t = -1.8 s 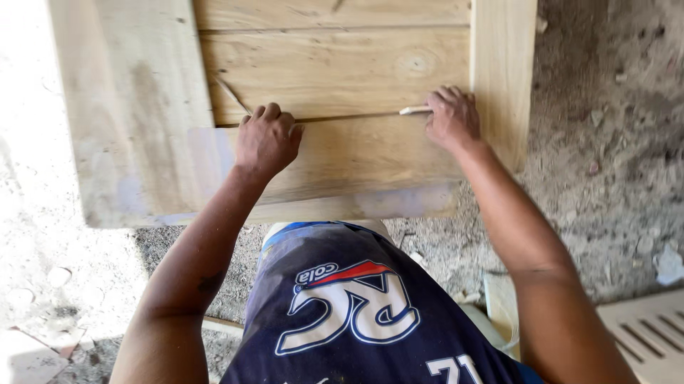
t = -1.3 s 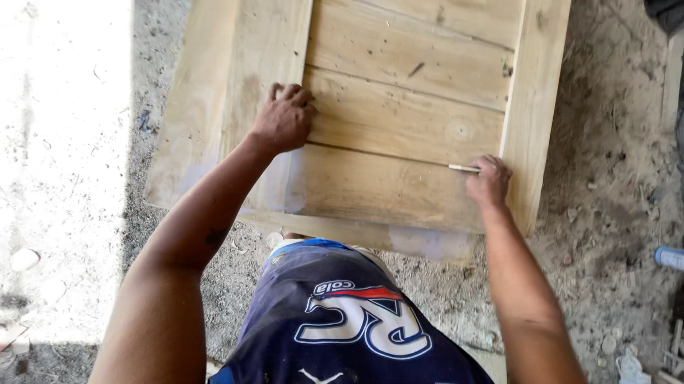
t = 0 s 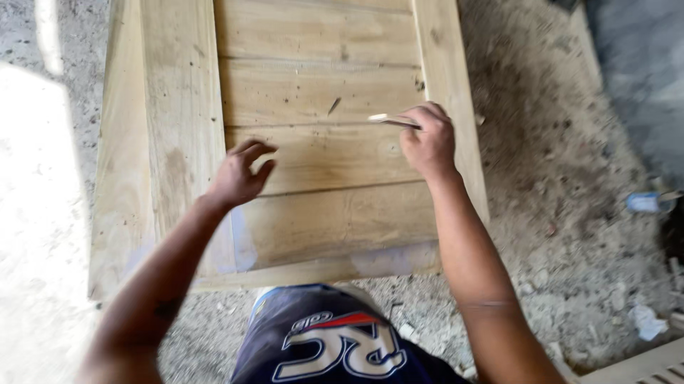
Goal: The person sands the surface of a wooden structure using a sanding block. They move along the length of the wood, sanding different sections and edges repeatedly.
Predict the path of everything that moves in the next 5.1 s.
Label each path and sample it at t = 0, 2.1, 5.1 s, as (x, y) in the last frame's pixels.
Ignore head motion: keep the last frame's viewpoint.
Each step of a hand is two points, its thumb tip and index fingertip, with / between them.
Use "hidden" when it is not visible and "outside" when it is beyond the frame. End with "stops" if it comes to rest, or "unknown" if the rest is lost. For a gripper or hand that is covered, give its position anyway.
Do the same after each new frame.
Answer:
small sanding block with reddish-brown sandpaper: (398, 121) (366, 176) (349, 176)
left hand: (276, 167)/(275, 152) (369, 181)/(365, 178) (349, 172)/(346, 172)

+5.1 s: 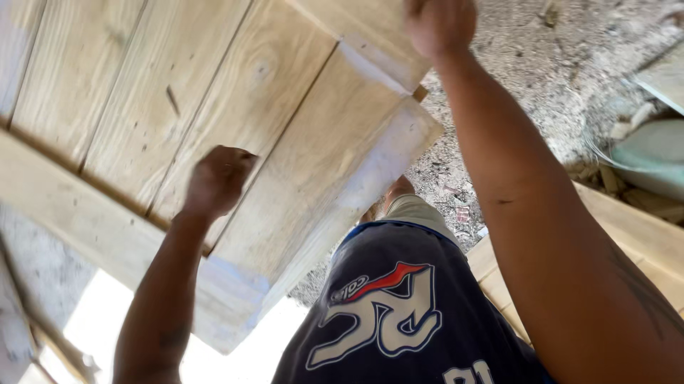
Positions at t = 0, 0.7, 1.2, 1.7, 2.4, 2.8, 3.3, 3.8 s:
small sanding block with reddish-brown sandpaper: (245, 161) (320, 40) (262, 158) (265, 42) (261, 157) (315, 28) (250, 179) (237, 191)
left hand: (240, 160)/(238, 161) (325, 48)/(323, 44) (262, 160)/(263, 157) (271, 45)/(268, 62) (267, 157)/(263, 161) (313, 39)/(315, 36) (259, 174)/(257, 172) (237, 165)/(241, 164)

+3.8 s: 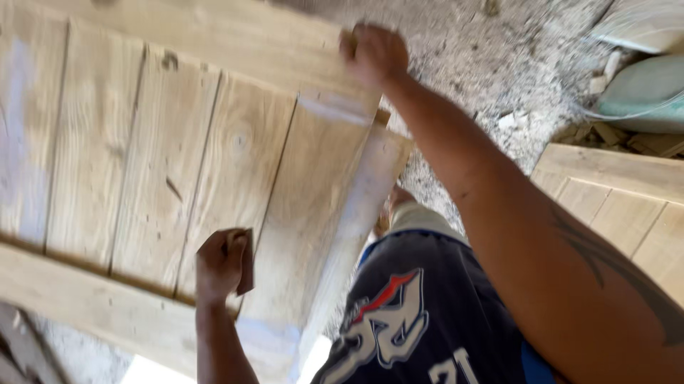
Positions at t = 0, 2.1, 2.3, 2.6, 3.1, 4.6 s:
small sanding block with reddish-brown sandpaper: (244, 259) (247, 298) (254, 184) (285, 113) (245, 284) outside
left hand: (238, 236)/(242, 234) (244, 265)/(243, 276) (257, 188)/(258, 195) (286, 123)/(282, 131) (250, 277)/(247, 276) outside

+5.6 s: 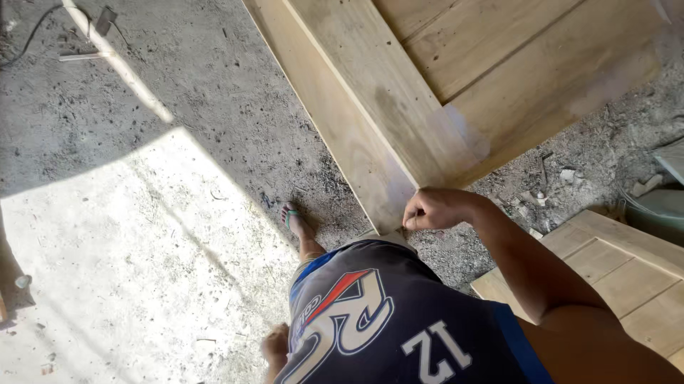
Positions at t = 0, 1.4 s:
left hand: (247, 300)/(250, 313) outside
right hand: (412, 244)/(410, 242) (392, 68)/(397, 63)

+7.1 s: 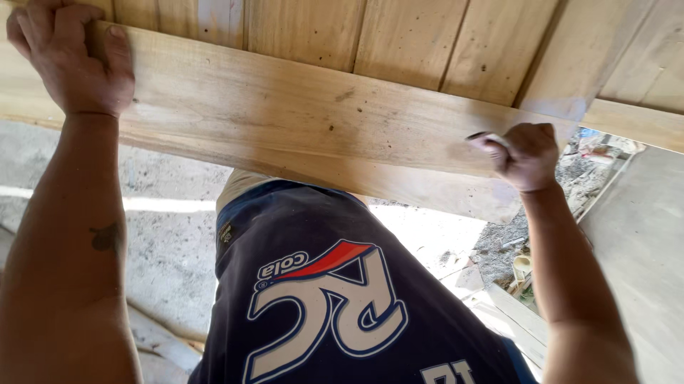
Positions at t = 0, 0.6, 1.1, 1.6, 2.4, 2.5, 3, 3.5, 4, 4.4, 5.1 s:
small sanding block with reddish-brown sandpaper: (489, 142) (484, 99) (476, 99) (484, 96) (564, 166) (552, 110) (397, 67) (361, 56) (290, 40) (283, 44) (322, 64)
right hand: (491, 140)/(501, 144) (477, 99)/(487, 95) (470, 100)/(483, 96) (482, 98)/(490, 95) (547, 171)/(562, 159) (539, 129)/(546, 110) (408, 78)/(409, 69) (365, 64)/(366, 57) (311, 54)/(308, 43) (300, 54)/(304, 45) (295, 54)/(302, 40)

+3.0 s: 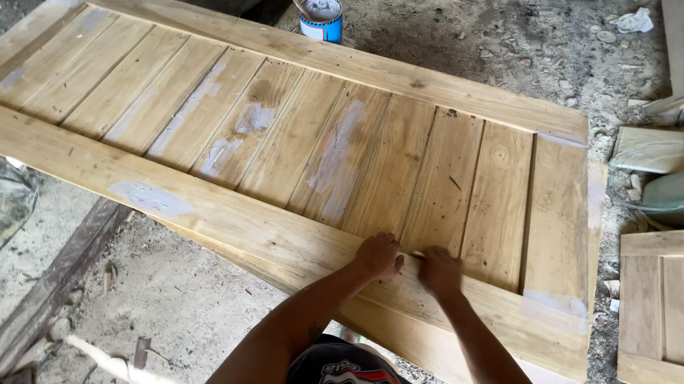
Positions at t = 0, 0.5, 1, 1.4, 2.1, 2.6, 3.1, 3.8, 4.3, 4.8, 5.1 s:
small sanding block with reddish-brown sandpaper: (422, 256) (399, 248) (358, 232) (354, 232) (375, 240) (369, 244) (329, 215) (357, 240) (370, 244) (371, 234) (349, 233)
left hand: (400, 259)/(390, 249) (352, 244)/(350, 238) (317, 229)/(318, 222) (302, 216)/(302, 218) (295, 214)/(296, 214) (291, 211)/(292, 197) (294, 215)/(295, 206) (292, 212)/(293, 207) (290, 212)/(289, 206) (291, 206)/(291, 202) (298, 221)/(302, 219)
right hand: (430, 263)/(430, 259) (401, 252)/(402, 250) (369, 240)/(368, 235) (363, 238)/(366, 234) (361, 234)/(366, 229) (365, 238)/(362, 238) (335, 222)/(340, 222) (354, 238)/(352, 231) (363, 238)/(361, 233) (360, 230)/(365, 227) (354, 236)/(352, 232)

